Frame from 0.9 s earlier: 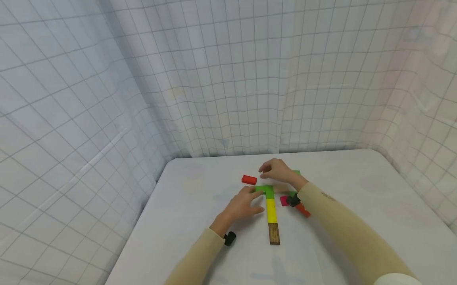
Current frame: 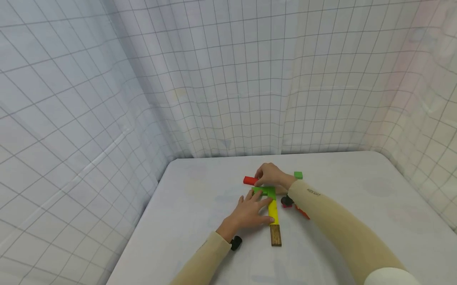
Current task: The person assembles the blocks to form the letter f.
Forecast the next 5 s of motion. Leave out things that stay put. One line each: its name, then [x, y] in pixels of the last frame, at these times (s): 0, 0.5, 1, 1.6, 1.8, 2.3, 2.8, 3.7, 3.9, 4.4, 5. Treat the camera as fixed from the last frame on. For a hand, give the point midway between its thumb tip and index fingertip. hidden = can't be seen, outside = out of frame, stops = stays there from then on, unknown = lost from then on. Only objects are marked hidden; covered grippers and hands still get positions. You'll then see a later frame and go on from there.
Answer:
red rectangular block: [251, 181] [254, 180] [258, 176] [270, 178] stops
right hand: [248, 182] [251, 179] [253, 171] [262, 172] [261, 173] [260, 177] [260, 178] [266, 173] [270, 173] [281, 179] [291, 194]

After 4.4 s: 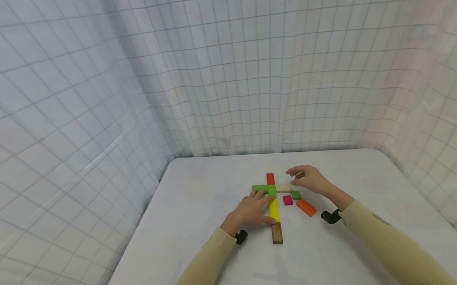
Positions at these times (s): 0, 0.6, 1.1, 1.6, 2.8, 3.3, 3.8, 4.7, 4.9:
orange rectangular block: [306, 207] [306, 207] [305, 207] [307, 209] [307, 209] [308, 209] [305, 202] [293, 178] [289, 174]
right hand: [281, 178] [292, 192] [293, 207] [296, 211] [297, 210] [297, 206] [294, 198] [283, 174] [280, 170]

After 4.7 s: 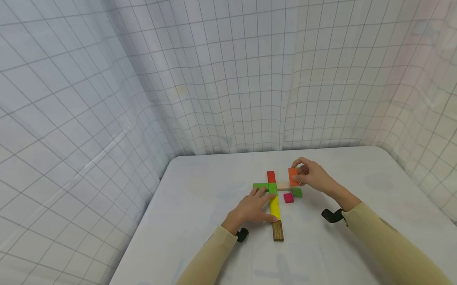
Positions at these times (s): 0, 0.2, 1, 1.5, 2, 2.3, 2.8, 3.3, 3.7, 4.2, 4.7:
orange rectangular block: [294, 177] [291, 172] [284, 163] [282, 163] [280, 163] [278, 163] [275, 164] stops
right hand: [284, 173] [282, 168] [276, 160] [274, 161] [273, 162] stops

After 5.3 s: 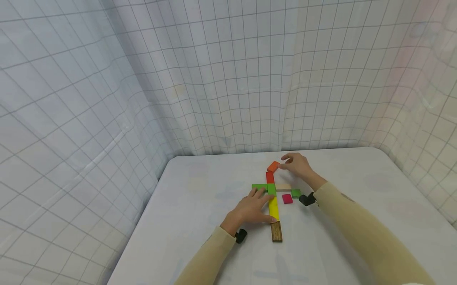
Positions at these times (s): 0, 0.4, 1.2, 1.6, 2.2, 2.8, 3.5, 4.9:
pink square block: [287, 199] [287, 199] [287, 199] [287, 199] [287, 199] [287, 198] [286, 187] [286, 166]
right hand: [273, 163] [274, 167] [277, 188] [277, 194] [277, 200] [277, 199] [277, 188] [277, 167]

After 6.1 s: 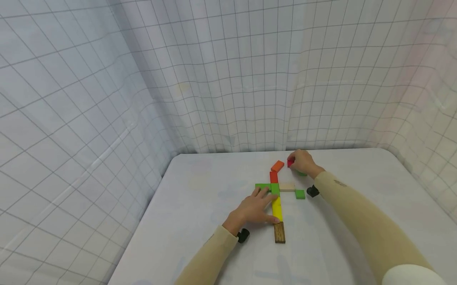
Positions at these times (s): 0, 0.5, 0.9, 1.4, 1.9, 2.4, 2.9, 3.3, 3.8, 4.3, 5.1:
right hand: [282, 163] [280, 162] [279, 161] [279, 161] [279, 159] [280, 155] [289, 159] [294, 165] [295, 171] stops

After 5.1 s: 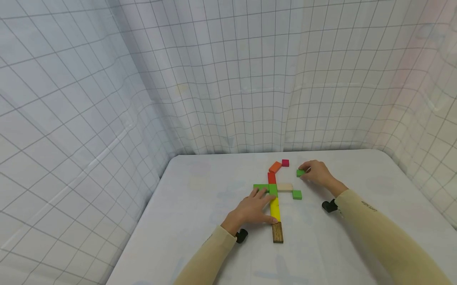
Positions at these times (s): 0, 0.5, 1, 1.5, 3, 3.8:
green square block: [301, 173] [299, 171] [297, 169] [294, 167] stops
right hand: [292, 173] [291, 171] [289, 169] [287, 168] stops

